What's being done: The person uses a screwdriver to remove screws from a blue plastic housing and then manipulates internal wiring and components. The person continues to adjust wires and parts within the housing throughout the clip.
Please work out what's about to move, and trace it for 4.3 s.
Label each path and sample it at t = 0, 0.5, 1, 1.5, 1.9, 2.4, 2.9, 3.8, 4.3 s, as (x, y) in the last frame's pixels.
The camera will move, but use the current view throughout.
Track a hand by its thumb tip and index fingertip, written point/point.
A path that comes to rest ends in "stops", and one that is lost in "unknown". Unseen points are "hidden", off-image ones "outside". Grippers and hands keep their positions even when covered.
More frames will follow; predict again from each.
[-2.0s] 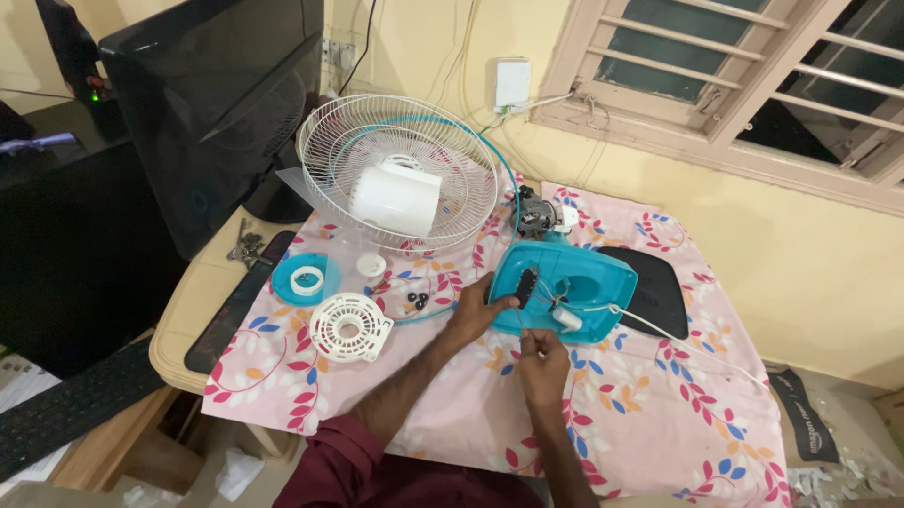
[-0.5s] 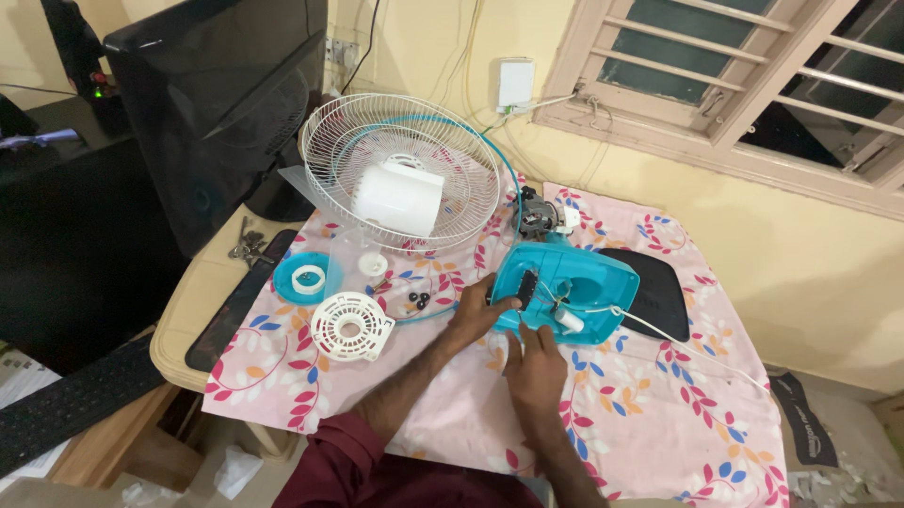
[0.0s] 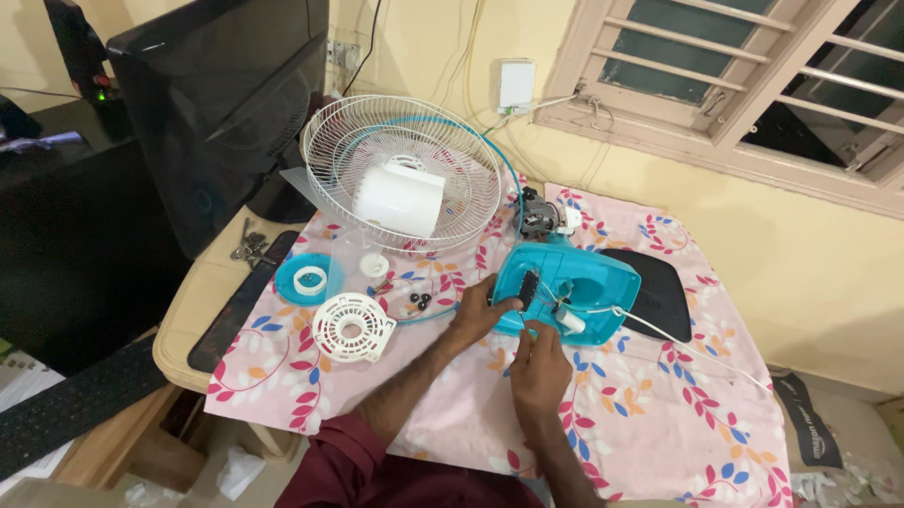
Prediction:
left hand: (521, 303)/(510, 291) (522, 304)/(507, 295) (522, 298)/(501, 269) stops
right hand: (524, 333)/(531, 325) (522, 337)/(532, 322) (530, 330)/(537, 325) (521, 357)/(522, 321) (527, 329)/(539, 319) (532, 339)/(532, 323) (532, 330)/(542, 319) (527, 335)/(535, 329) (528, 337)/(532, 329)

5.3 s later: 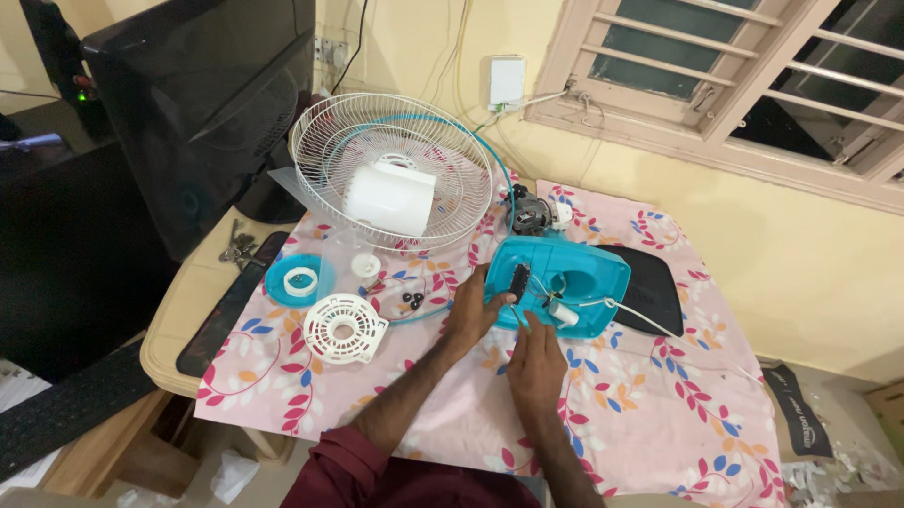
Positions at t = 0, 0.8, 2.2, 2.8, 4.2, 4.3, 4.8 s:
yellow-green handled screwdriver: (521, 323) (547, 315) (537, 317) (526, 306) (515, 312) stops
right hand: (521, 329)/(526, 312) (546, 328)/(550, 326) (512, 315)/(510, 319) (508, 309)/(515, 310) (512, 311)/(518, 309) (513, 311)/(517, 309) (508, 317)/(511, 304)

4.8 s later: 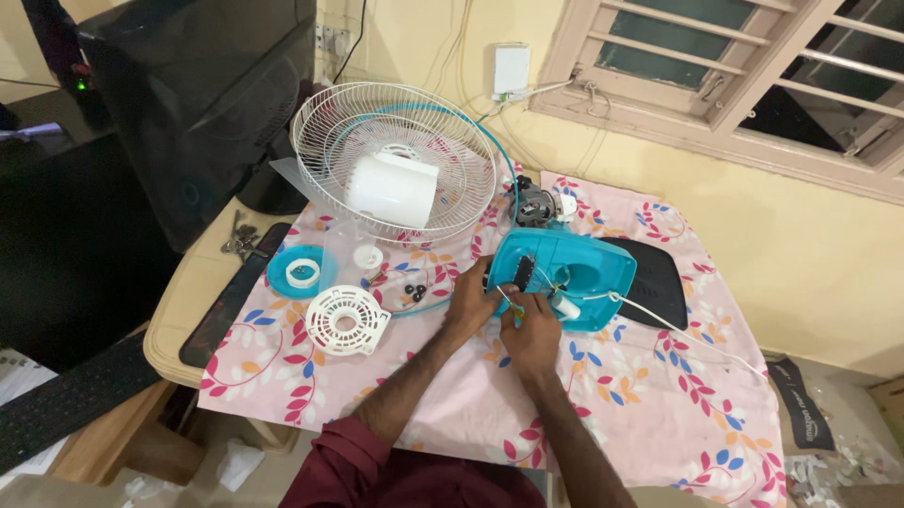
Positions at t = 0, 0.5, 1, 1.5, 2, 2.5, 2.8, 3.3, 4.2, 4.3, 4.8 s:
yellow-green handled screwdriver: (511, 305) (513, 304) (510, 310) (521, 313) (541, 307) (533, 308) stops
left hand: (516, 289)/(499, 261) (515, 288)/(497, 260) (517, 289)/(498, 260) (511, 282)/(494, 257) (508, 303)/(512, 296) (486, 303)/(497, 289) (433, 279)/(436, 277) (421, 282)/(419, 286) (426, 280)/(435, 283) stops
right hand: (510, 308)/(514, 295) (513, 308)/(514, 300) (509, 320)/(508, 314) (509, 308)/(513, 299) (519, 297)/(517, 292) (510, 301)/(505, 297) (502, 307)/(502, 304) stops

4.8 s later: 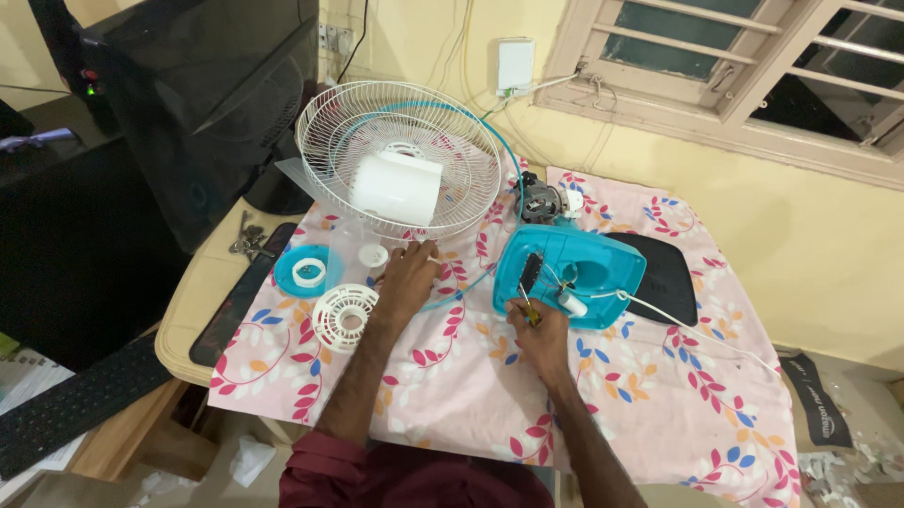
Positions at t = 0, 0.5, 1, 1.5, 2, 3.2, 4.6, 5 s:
yellow-green handled screwdriver: (530, 309) (533, 311) (532, 310) (543, 309) (550, 309) (533, 311) (537, 307) (542, 304)
left hand: (428, 282)/(437, 279) (424, 277)/(422, 278) (429, 298)/(426, 287) (460, 265)/(461, 259) (514, 291)/(495, 254) (493, 278)/(480, 256) (506, 283)/(505, 272) (504, 285)/(503, 275)
right hand: (509, 307)/(510, 306) (512, 306)/(512, 304) (512, 307)/(513, 305) (524, 298)/(526, 296) (530, 299)/(532, 295) (512, 306)/(516, 292) (510, 302)/(515, 294) (520, 290)/(525, 282)

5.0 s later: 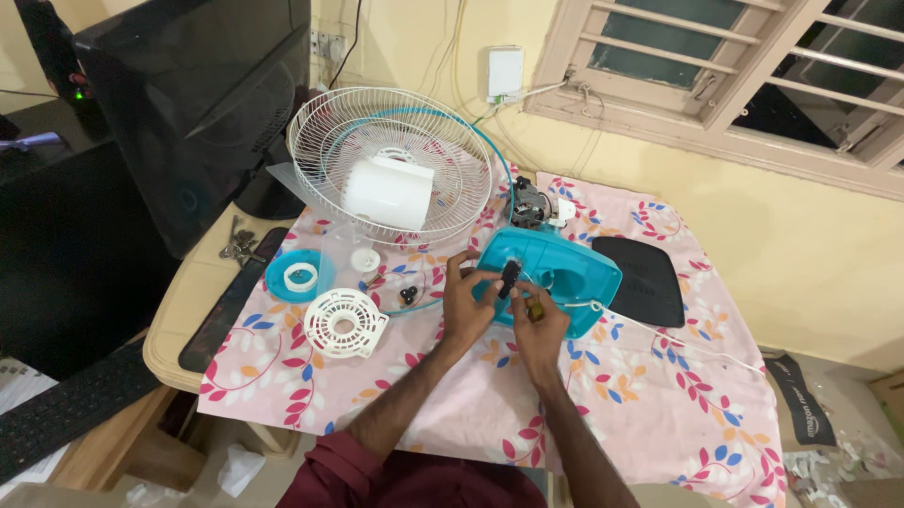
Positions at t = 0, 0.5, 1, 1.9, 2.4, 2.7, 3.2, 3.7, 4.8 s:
yellow-green handled screwdriver: (535, 306) (536, 314) (541, 318) (562, 321) (563, 323) (564, 325) (553, 330) hidden (568, 320)
black switch block with white buttons: (508, 278) (513, 287) (506, 298) (575, 307) (540, 317) (523, 312) (524, 311) (530, 299) (516, 293)
left hand: (497, 287)/(497, 278) (501, 290)/(501, 284) (490, 281)/(472, 259) (477, 277)/(466, 255) (528, 308)/(524, 300) (512, 291)/(512, 290) (511, 288)/(508, 291) (511, 293)/(516, 291) (498, 284)/(504, 302)
right hand: (514, 292)/(518, 284) (509, 303)/(530, 283) (523, 311)/(526, 292) (587, 315)/(576, 300) (542, 321)/(545, 304) (536, 323)/(544, 302) (529, 317)/(534, 300) (560, 287)/(540, 303) (540, 304)/(547, 294)

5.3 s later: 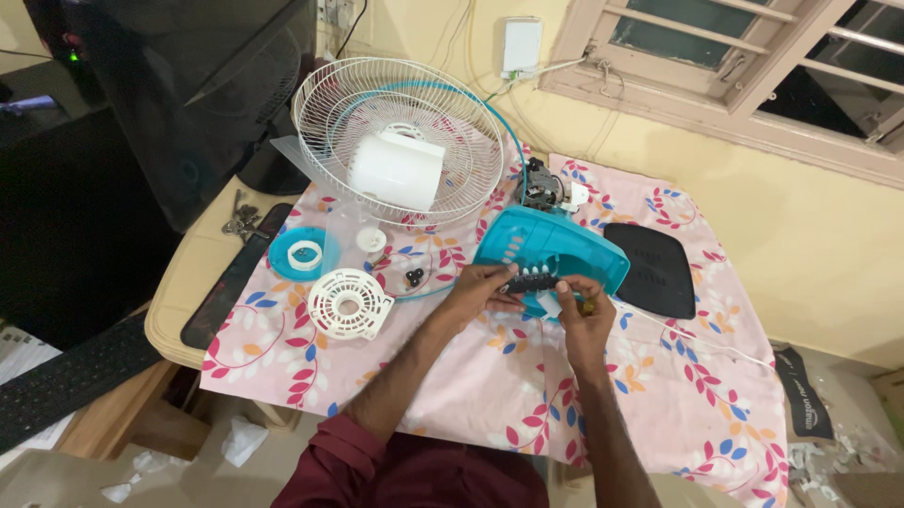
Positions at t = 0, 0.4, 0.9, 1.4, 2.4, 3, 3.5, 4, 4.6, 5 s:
yellow-green handled screwdriver: (585, 305) (583, 302) (583, 298) (587, 302) hidden (575, 305) (579, 307) (571, 307) (563, 311) (561, 310)
left hand: (513, 267)/(521, 283) (526, 284)/(531, 284) (525, 281)/(530, 285) (524, 284)/(528, 285) (523, 287)/(526, 270) (523, 298)/(531, 268) (524, 296)/(530, 264) (518, 291)/(527, 258) stops
right hand: (561, 286)/(564, 282) (567, 286)/(568, 284) (570, 285)/(569, 284) (564, 286)/(561, 282) (527, 305)/(546, 268) (541, 302)/(552, 277) (542, 299)/(555, 272) (540, 301)/(546, 277) (534, 301)/(549, 271) (528, 304)/(540, 277)

